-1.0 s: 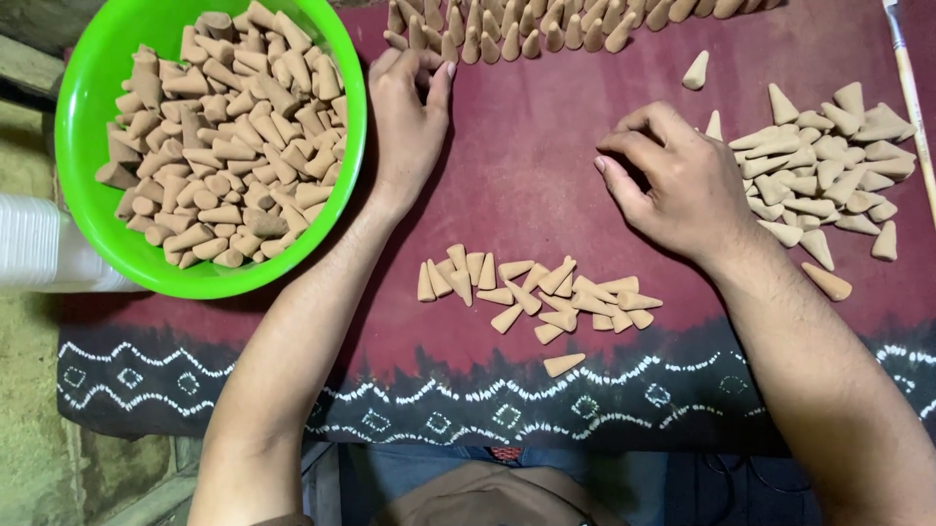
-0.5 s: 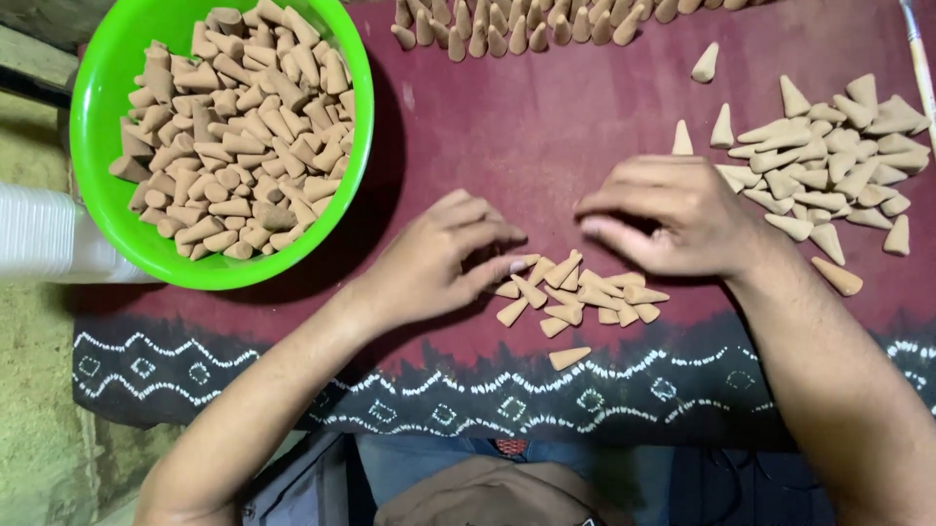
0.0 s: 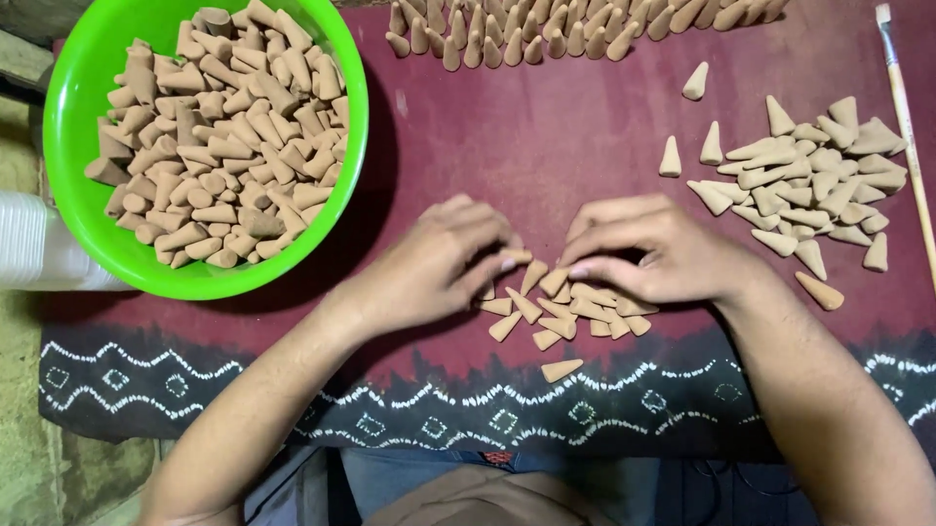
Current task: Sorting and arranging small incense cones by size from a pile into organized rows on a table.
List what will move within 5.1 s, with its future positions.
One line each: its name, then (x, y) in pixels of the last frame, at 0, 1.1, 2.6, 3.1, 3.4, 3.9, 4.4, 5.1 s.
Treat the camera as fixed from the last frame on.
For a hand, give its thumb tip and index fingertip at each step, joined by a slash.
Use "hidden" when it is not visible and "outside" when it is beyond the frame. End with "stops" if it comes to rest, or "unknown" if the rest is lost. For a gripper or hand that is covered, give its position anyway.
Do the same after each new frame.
tan incense cone: (516, 257) (431, 59) stops
tan incense cone: (554, 281) (562, 219) (651, 52) (646, 41) stops
tan incense cone: hidden hidden hidden hidden hidden hidden (556, 238) (520, 203)
left hand: (507, 268)/(510, 259) (429, 67)/(430, 51) (485, 205)/(462, 220) (486, 204)/(466, 220) (486, 207)/(474, 215) (484, 212)/(481, 212) (487, 224)/(489, 215) (501, 239)/(492, 224)
right hand: (568, 269)/(553, 269) (576, 217)/(570, 208) (656, 39)/(658, 36) (655, 29)/(664, 2) (611, 215)/(609, 202) (574, 326)/(576, 303) (538, 255)/(525, 226) (499, 208)/(503, 186)

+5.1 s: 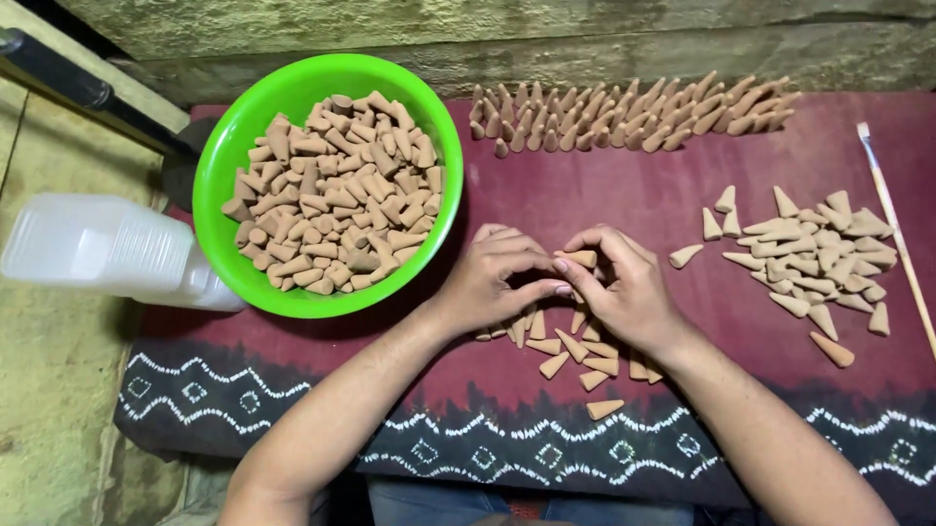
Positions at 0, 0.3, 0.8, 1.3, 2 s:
tan incense cone: (579, 259) (584, 269) (573, 258) (515, 194) (494, 143)
left hand: (564, 287)/(557, 274) (574, 300)/(558, 277) (570, 286)/(572, 216) (510, 202)/(520, 185) (492, 156)/(507, 153)
right hand: (561, 262)/(566, 245) (567, 263)/(567, 254) (572, 259)/(578, 259) (600, 239)/(618, 239) (601, 249)/(610, 240)

